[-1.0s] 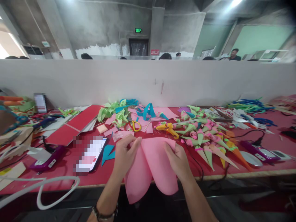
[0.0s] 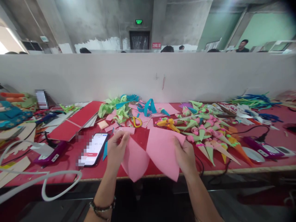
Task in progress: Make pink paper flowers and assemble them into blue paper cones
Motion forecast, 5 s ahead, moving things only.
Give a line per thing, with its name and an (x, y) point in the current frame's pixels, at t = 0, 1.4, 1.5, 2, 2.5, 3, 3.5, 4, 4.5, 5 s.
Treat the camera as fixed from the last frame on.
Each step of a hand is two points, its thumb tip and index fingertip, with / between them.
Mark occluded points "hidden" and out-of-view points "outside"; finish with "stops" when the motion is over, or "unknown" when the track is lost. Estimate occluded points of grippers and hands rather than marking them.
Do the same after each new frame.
pink paper sheet: (135, 160) (124, 143) (120, 141) (120, 145) stops
pink origami paper sheet: (164, 152) (169, 144) (178, 144) (160, 151) (161, 159) (158, 157) (156, 157) stops
left hand: (127, 133)/(129, 134) (117, 141)/(116, 150) (112, 140)/(114, 147) (144, 158)/(146, 145) (152, 169)/(154, 150) (153, 170)/(153, 149) (153, 167)/(151, 145) (152, 167)/(152, 147) (153, 169)/(152, 147) (151, 175)/(153, 149)
right hand: (173, 138)/(168, 139) (176, 142)/(173, 143) (182, 142)/(179, 141) (170, 151)/(165, 142) (172, 163)/(165, 160) (165, 159)/(164, 162) (157, 153)/(158, 156) (158, 151)/(159, 154) stops

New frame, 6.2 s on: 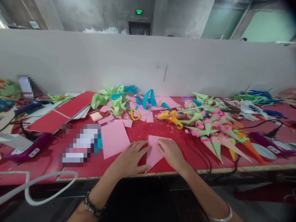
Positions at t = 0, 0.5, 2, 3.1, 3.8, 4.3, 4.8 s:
pink origami paper sheet: (155, 152) (155, 151) (155, 153) (163, 158) (154, 157) (162, 148) (153, 151)
left hand: (150, 168)/(152, 147) (149, 173)/(155, 150) (153, 183)/(156, 156) (115, 137)/(117, 141) (145, 148)/(138, 154) (144, 148)/(149, 144) (142, 164)/(149, 157)
right hand: (158, 144)/(159, 149) (159, 144)/(159, 148) (162, 175)/(155, 156) (164, 143)/(167, 151) (171, 147)/(171, 154) (171, 149)/(162, 142) (157, 161)/(150, 157)

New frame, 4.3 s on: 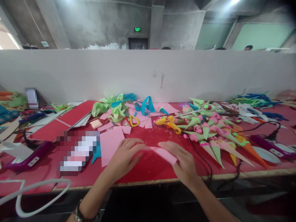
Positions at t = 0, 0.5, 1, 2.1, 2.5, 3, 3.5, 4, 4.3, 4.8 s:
pink origami paper sheet: (159, 153) (151, 157) (150, 156) (151, 153) (151, 154) (150, 153) (149, 154) (147, 154) (151, 152) (156, 156)
left hand: (141, 153)/(146, 150) (140, 171)/(147, 163) (143, 169)/(147, 165) (137, 162)/(145, 153) (129, 173)/(142, 166) (125, 174)/(140, 169) (128, 172)/(140, 167) (134, 154)/(137, 153) (143, 151)/(145, 152) (152, 151)/(153, 148)
right hand: (167, 154)/(158, 147) (155, 168)/(148, 164) (157, 164)/(152, 164) (154, 157)/(156, 156) (155, 157)/(155, 152) (165, 165)/(151, 163) (173, 160)/(161, 153) (153, 157)/(144, 152) (156, 151)/(152, 155) (165, 149)/(165, 155)

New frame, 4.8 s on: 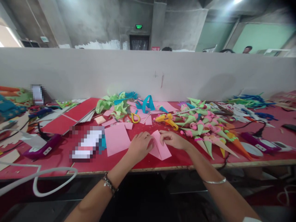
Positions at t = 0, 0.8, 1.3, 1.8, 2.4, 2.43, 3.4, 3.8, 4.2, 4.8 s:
pink origami paper sheet: (155, 148) (156, 151) (156, 152) (155, 151) (145, 144) (145, 146) (151, 154) (154, 147) (153, 149) (150, 152)
pink paper strip offcut: (163, 147) (161, 150) (166, 151) (177, 149) (140, 133) (139, 131) (124, 125) stops
left hand: (152, 144)/(153, 141) (153, 147)/(153, 140) (153, 148)/(154, 139) (153, 146)/(154, 141) (137, 129)/(132, 135) (135, 125)/(131, 131) unknown
right hand: (164, 142)/(164, 147) (160, 143)/(157, 141) (171, 148)/(167, 149) (182, 143)/(178, 142) (148, 149)/(150, 133) (148, 152)/(148, 135) (154, 166)/(148, 153) (161, 155)/(156, 156) (157, 153)/(155, 155) (158, 157)/(153, 160)

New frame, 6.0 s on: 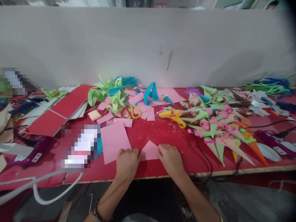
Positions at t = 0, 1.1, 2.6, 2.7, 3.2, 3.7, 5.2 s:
pink origami paper sheet: (150, 152) (148, 151) (151, 151) (151, 151) (152, 150) (154, 162) (147, 156)
left hand: (141, 151)/(136, 157) (138, 159)/(147, 150) (142, 159)/(148, 143) (145, 153)/(149, 142) (150, 163)/(149, 155) (138, 167)/(133, 171) (150, 161)/(154, 153)
right hand: (160, 148)/(160, 153) (151, 158)/(144, 153) (153, 158)/(154, 142) (154, 158)/(154, 142) (156, 160)/(151, 153) (164, 162)/(157, 157) (148, 162)/(144, 155)

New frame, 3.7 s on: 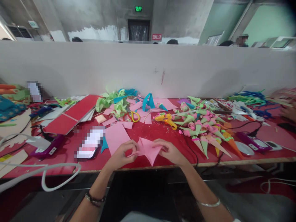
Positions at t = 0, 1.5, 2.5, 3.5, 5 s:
pink origami paper sheet: (149, 150) (144, 146) (141, 146) (146, 150) (146, 153)
left hand: (137, 153)/(134, 156) (146, 149)/(150, 144) (141, 146)/(139, 153) (142, 150)/(138, 160) (144, 151)/(138, 164)
right hand: (157, 151)/(152, 147) (145, 150)/(142, 147) (149, 145)/(146, 147) (147, 149)/(148, 157) (149, 150)/(148, 142)

